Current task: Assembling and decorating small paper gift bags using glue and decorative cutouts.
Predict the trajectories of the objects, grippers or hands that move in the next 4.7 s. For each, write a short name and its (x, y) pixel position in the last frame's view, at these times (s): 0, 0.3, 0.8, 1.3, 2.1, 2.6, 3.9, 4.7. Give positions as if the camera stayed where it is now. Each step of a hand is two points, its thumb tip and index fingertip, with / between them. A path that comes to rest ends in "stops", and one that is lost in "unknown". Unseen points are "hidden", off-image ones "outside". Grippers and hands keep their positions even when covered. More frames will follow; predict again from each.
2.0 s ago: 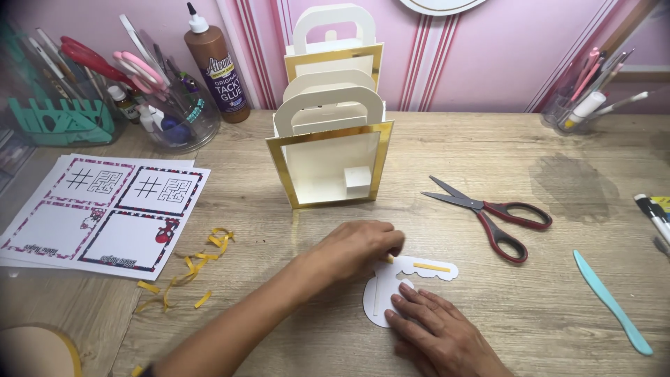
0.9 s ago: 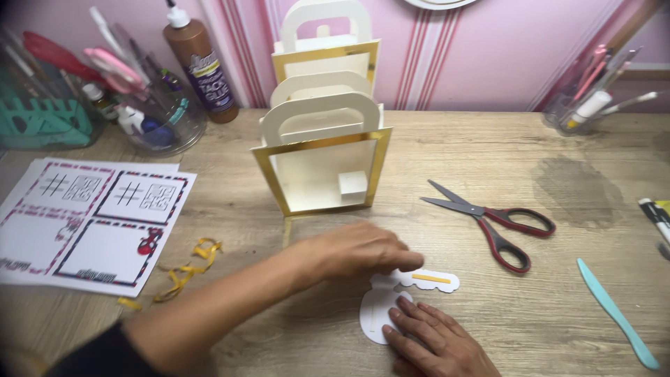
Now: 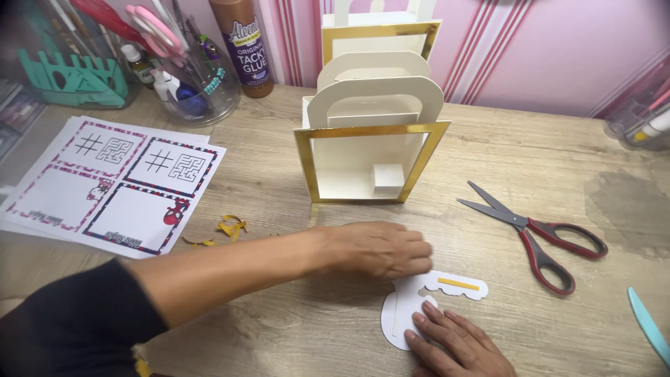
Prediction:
Spider-Man paper cutout: (417, 302) (416, 299) (416, 302) (416, 312) (411, 312) (412, 313) (426, 328) (381, 286)
long yellow tape backing strip: (459, 284) (459, 284) (459, 284) (424, 269) (426, 264) (426, 264) (224, 277) (224, 277)
short yellow tape backing piece: hidden (282, 256) (259, 254) (235, 251) stops
left hand: (415, 263)/(409, 268) (281, 244)/(286, 253) (267, 253)/(308, 235) (395, 278)/(398, 260) (405, 271)/(401, 277) (401, 270)/(402, 280) outside/(413, 371) (356, 291)/(319, 269)
right hand: (421, 364)/(410, 333) (418, 368)/(410, 336) (392, 360)/(431, 312) (386, 371)/(439, 313) (401, 359)/(436, 312) (399, 358)/(435, 313) (419, 362)/(482, 291) (438, 333)/(439, 314)

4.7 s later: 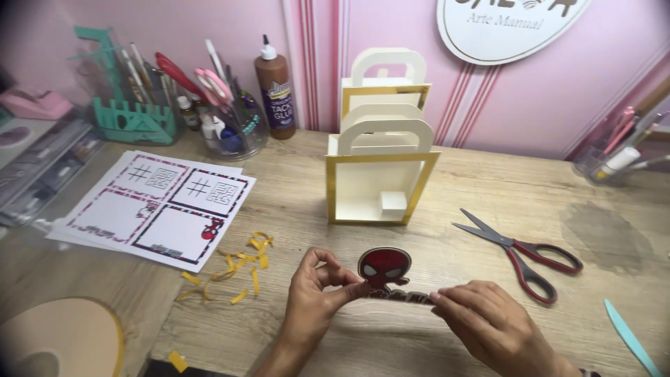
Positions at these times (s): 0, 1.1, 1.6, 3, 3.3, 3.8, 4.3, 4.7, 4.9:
Spider-Man paper cutout: (389, 279) (415, 258) outside (549, 291) (434, 302) (415, 290) stops
white gift bag with gold-framed window: (378, 185) (378, 185) (424, 230) (422, 264) (423, 263) (424, 266) stops
left hand: (368, 286)/(337, 268) (376, 267)/(353, 233) (384, 229)/(372, 200) (385, 333)/(360, 262) (401, 337)/(370, 269) (392, 319)/(366, 279) (387, 320)/(367, 280) (391, 320)/(377, 295) (391, 320)/(378, 295)
right hand: (437, 315)/(437, 295) (449, 291)/(456, 274) (645, 286)/(668, 262) (560, 356)/(570, 324) (473, 345)/(480, 318) (455, 343)/(457, 313) (455, 349)/(454, 317) stops

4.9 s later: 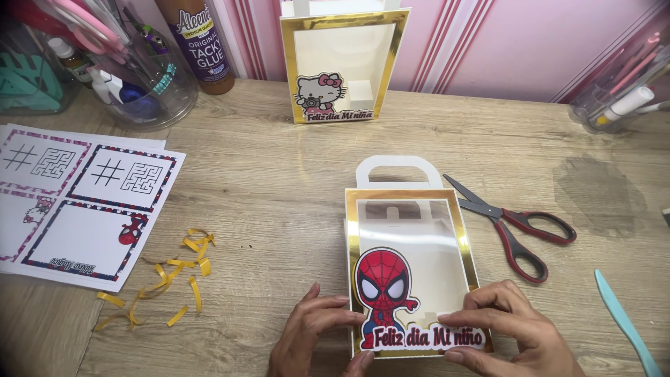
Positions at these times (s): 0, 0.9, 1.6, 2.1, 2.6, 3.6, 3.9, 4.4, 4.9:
Spider-Man paper cutout: (396, 306) (395, 307) (396, 309) (396, 307) (387, 320) hidden hidden hidden hidden
white gift bag with gold-framed window: (408, 267) (409, 267) (414, 270) (415, 269) (439, 268) (408, 255) stops
left hand: (372, 344)/(355, 316) (374, 344)/(377, 334) (394, 361)/(401, 336) (354, 344)/(320, 279) (361, 345)/(336, 245) (341, 217)/(347, 187) stops
right hand: (449, 354)/(446, 318) (450, 358)/(442, 318) (443, 326)/(428, 334) (503, 337)/(495, 291) (463, 322)/(478, 265) unknown

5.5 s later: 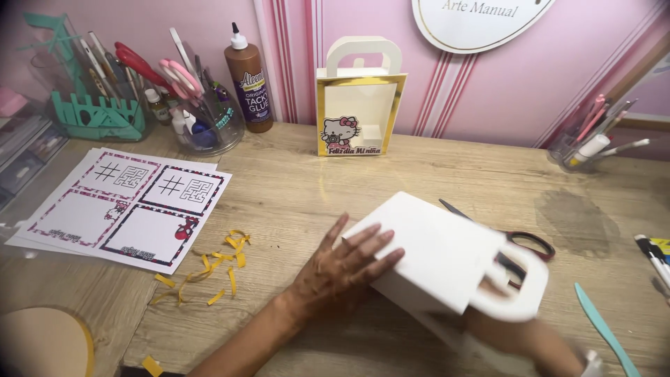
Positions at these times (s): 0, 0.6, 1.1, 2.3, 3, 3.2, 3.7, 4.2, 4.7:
Spider-Man paper cutout: hidden (381, 237) (378, 243) (380, 239) (398, 232) (417, 187) (435, 148) stops
white gift bag with gold-framed window: (434, 257) (407, 209) (401, 215) (406, 207) (420, 198) (452, 155) (459, 124) stops
left hand: (365, 262)/(398, 250) (375, 253)/(357, 196) (376, 202)/(362, 170) (418, 174)/(413, 138) (399, 131)/(379, 85) (325, 86)/(307, 67) (348, 76)/(329, 58) (350, 75)/(342, 65) (351, 78)/(340, 67)
right hand: (460, 307)/(451, 300) (466, 224)/(486, 150) (467, 201)/(483, 169) (445, 165)/(447, 149) (476, 147)/(473, 141) (520, 111)/(519, 109) (514, 79)/(515, 76) (513, 76)/(510, 76) (516, 81)/(506, 80)

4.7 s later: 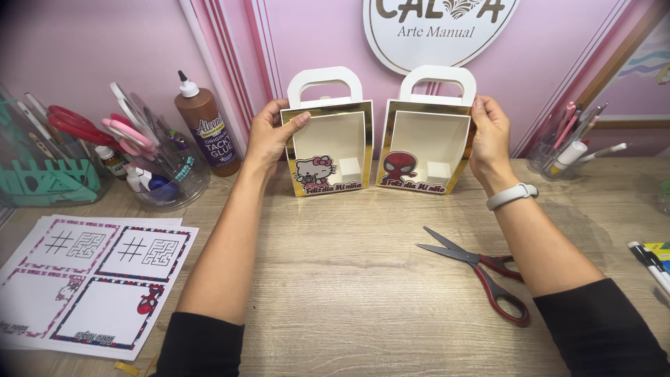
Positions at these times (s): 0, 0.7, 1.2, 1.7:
left hand: (309, 114)/(297, 103) (326, 156)/(283, 104) (306, 127)/(283, 105) (307, 137)/(293, 132)
right hand: (480, 98)/(470, 98) (479, 99)/(468, 101) (482, 98)/(480, 88) (490, 133)/(515, 115)

